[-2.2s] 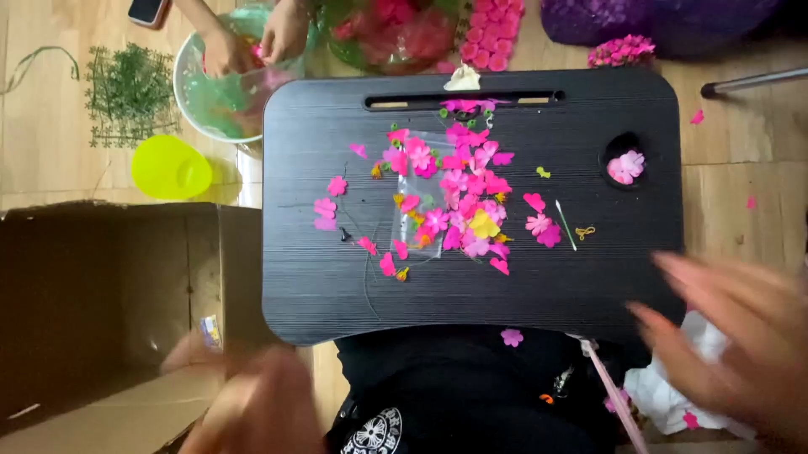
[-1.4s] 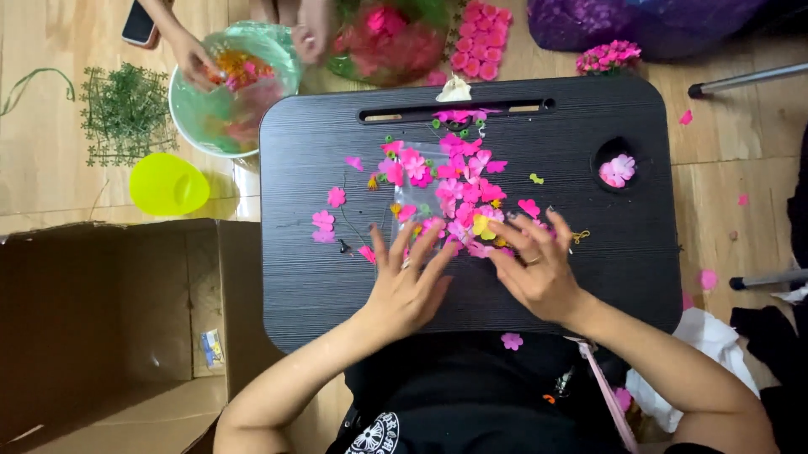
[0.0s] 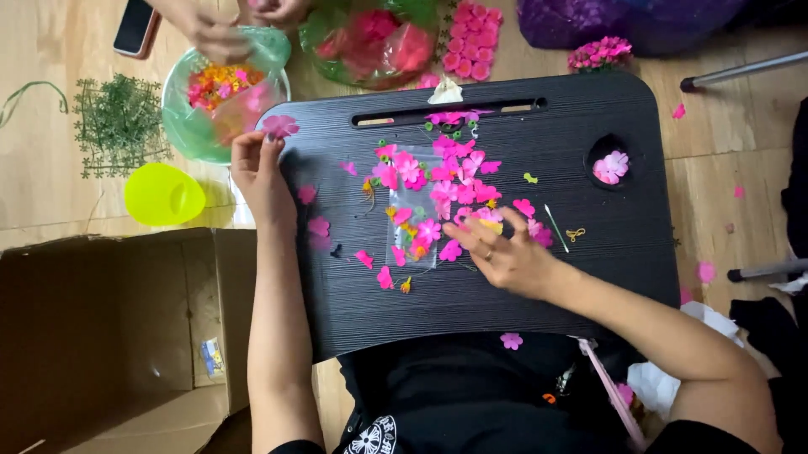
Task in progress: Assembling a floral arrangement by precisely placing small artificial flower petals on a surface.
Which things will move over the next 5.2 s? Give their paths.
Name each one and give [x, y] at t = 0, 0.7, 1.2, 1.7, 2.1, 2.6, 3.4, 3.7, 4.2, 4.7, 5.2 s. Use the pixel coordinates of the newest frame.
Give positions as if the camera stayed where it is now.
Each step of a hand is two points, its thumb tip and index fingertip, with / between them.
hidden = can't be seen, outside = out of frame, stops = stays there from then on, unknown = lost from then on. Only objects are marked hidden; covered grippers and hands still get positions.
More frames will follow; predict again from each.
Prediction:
light pink fabric blossom: [280, 126] [416, 192] [321, 204] [342, 218] [333, 203] [284, 142] [314, 171] [313, 171] [311, 165] [253, 128] [282, 134]
left hand: [273, 136]/[265, 137] [405, 206]/[410, 198] [321, 219]/[319, 213] [333, 225]/[333, 219] [322, 205]/[317, 196] [279, 159]/[255, 138] [294, 184]/[307, 153] [288, 176]/[273, 150] [319, 173]/[308, 153] [253, 126]/[247, 136] [290, 139]/[273, 110]
right hand: [476, 241]/[475, 246] [440, 197]/[432, 193] [513, 209]/[501, 209] [508, 197]/[492, 192] [449, 189]/[442, 189] [513, 177]/[505, 173] [499, 228]/[498, 176] [500, 217]/[488, 168] [512, 194]/[503, 167] [513, 188]/[497, 176] [499, 203]/[487, 182]

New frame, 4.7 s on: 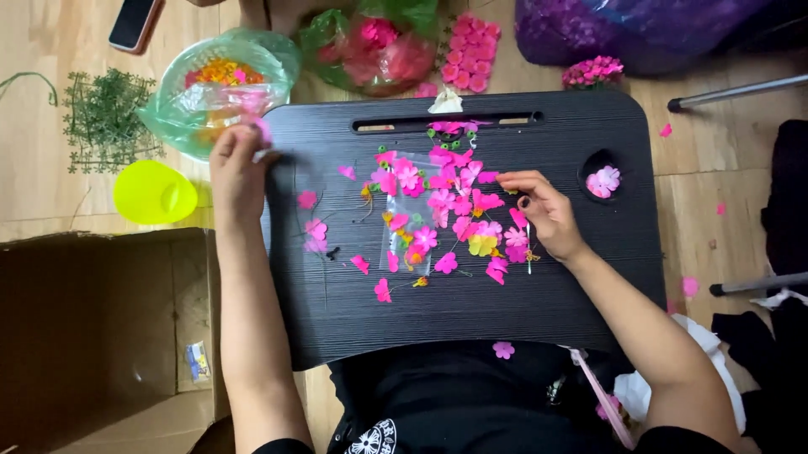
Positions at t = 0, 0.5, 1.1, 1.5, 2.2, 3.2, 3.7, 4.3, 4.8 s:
light pink fabric blossom: [259, 130] [287, 138] [291, 151] stops
left hand: [258, 128]/[252, 138] [293, 143]/[278, 113] [319, 150]/[287, 108] [261, 142]/[256, 123] [283, 148]/[264, 117] [302, 145]/[263, 110] [305, 147]/[274, 115] [303, 146]/[286, 123] [305, 147]/[286, 123]
right hand: [517, 198]/[501, 186] [503, 213]/[491, 192] [495, 216]/[487, 181] [487, 185]/[484, 146] [477, 194]/[471, 153] [423, 147]/[431, 130] [452, 157]/[435, 141] [445, 150]/[440, 144] [453, 120]/[442, 108]

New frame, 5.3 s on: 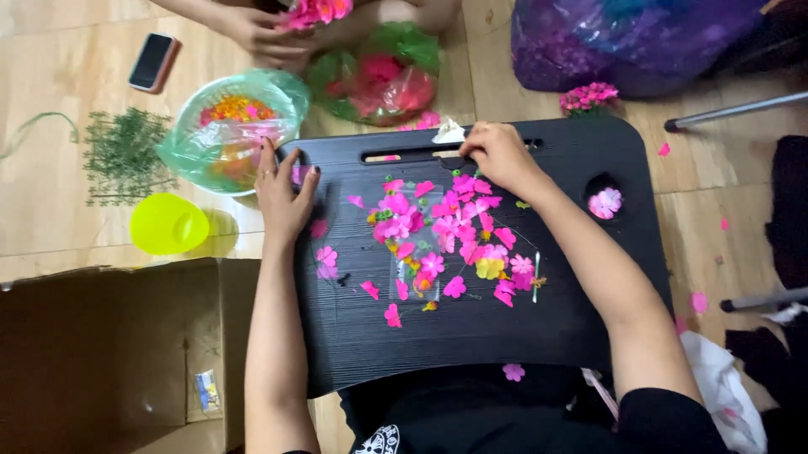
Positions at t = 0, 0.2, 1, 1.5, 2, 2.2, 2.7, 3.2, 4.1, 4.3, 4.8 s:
left hand: [317, 172]/[299, 152] [316, 173]/[300, 151] [345, 188]/[334, 152] [656, 271]/[687, 236] [707, 316]/[717, 340] [706, 328]/[706, 352] [542, 389]/[520, 352] [479, 284]/[479, 294] [433, 314]/[419, 268] [465, 326]/[473, 305] [615, 444]/[621, 438]
right hand: [471, 153]/[463, 158] [447, 194]/[436, 197] [760, 300]/[754, 287] [721, 338]/[704, 330] [744, 384]/[745, 363] [804, 416]/outside [625, 412]/[620, 401] [567, 274]/[566, 271] [599, 398]/[598, 378] [578, 376]/[574, 352] [561, 353]/[562, 328]

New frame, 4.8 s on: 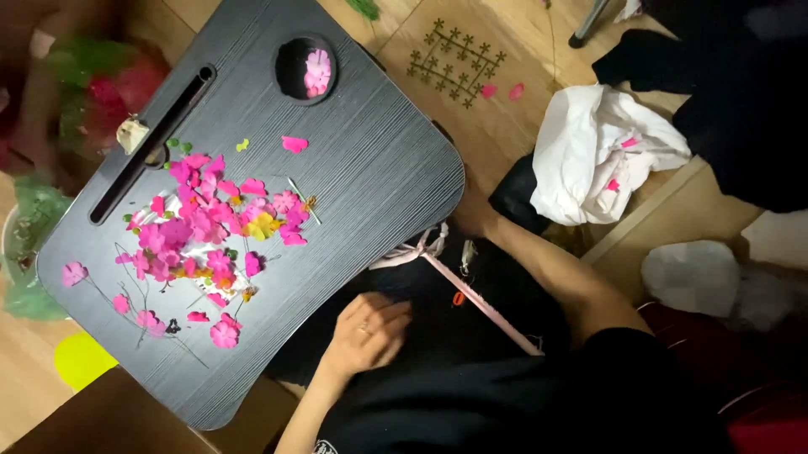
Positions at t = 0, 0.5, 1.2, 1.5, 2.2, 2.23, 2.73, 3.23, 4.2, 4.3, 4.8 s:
green plastic sprig grid: [456, 63] [456, 63] [456, 63] [456, 63] [456, 63] [456, 63] [456, 63] [487, 85] [432, 7] stops
mat of pink flowers with orange centres: [41, 125] [41, 125] [41, 125] [41, 125] [116, 291] [120, 293] [161, 337] [177, 340] stops
loose pink petal: [487, 91] [487, 91] [487, 91] [487, 91] [487, 91] [487, 91] [487, 91] [487, 91] [487, 91] [487, 91] [440, 141]
loose pink petal: [516, 91] [516, 91] [516, 91] [516, 91] [516, 91] [516, 91] [516, 91] [516, 91] [516, 91] [516, 91] [456, 143]
left hand: [404, 321]/[409, 311] [393, 361]/[393, 358] [354, 369]/[350, 372] [315, 338]/[310, 343] [199, 299]/[195, 291] [194, 296]/[189, 291] [212, 311]/[195, 297] [285, 214]/[284, 206] [297, 182]/[298, 172] [300, 182]/[300, 173] [368, 172]/[379, 162]
right hand: [449, 215]/[435, 194] [525, 128]/[520, 145] [472, 69]/[468, 32] [491, 157]/[489, 158] [541, 143]/[540, 137] [548, 133]/[548, 125] [351, 139]/[317, 131] [416, 63]/[418, 66] unknown

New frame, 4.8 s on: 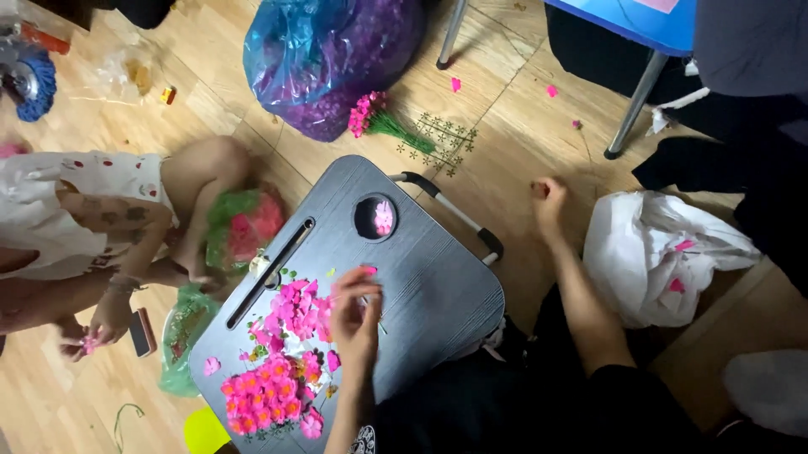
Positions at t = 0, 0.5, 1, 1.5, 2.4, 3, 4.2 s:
loose pink petal: [479, 242] [427, 275] hidden hidden hidden hidden hidden
loose pink petal: [491, 243] [432, 277] hidden hidden hidden hidden hidden
left hand: [373, 287]/[378, 281] [419, 252]/[419, 263] [392, 256]/[384, 283] [340, 297]/[339, 315] [222, 417]/[236, 382] [237, 447]/[230, 449] [255, 412]/[250, 398]
right hand: [531, 188]/[529, 187] [467, 216]/[466, 217] [569, 137]/[567, 141] [507, 84]/[502, 82] [273, 399]/[263, 400] [275, 367]/[274, 367] [253, 394]/[251, 395]

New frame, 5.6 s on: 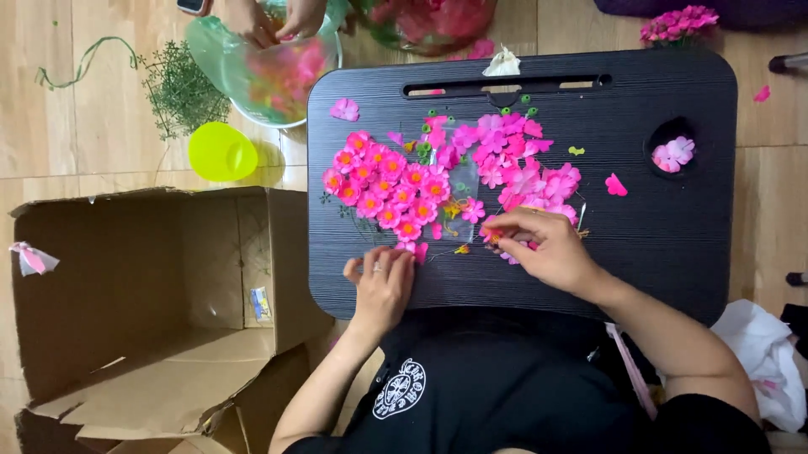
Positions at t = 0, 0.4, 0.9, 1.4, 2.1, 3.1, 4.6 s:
pink flower with orange stamen: [491, 233] [484, 253] [499, 250] [496, 243] [497, 235] [530, 227] [602, 132]
left hand: [411, 258]/[411, 251] [451, 228]/[462, 225] [466, 229]/[474, 225] [482, 231]/[483, 223] [484, 232]/[479, 215] [517, 241]/[527, 228] [527, 109]/[540, 96]
right hand: [500, 243]/[485, 228] [495, 256]/[486, 247] [509, 256]/[501, 247] [505, 251]/[501, 248] [507, 249]/[506, 215] [536, 243]/[535, 208] [611, 140]/[616, 121]

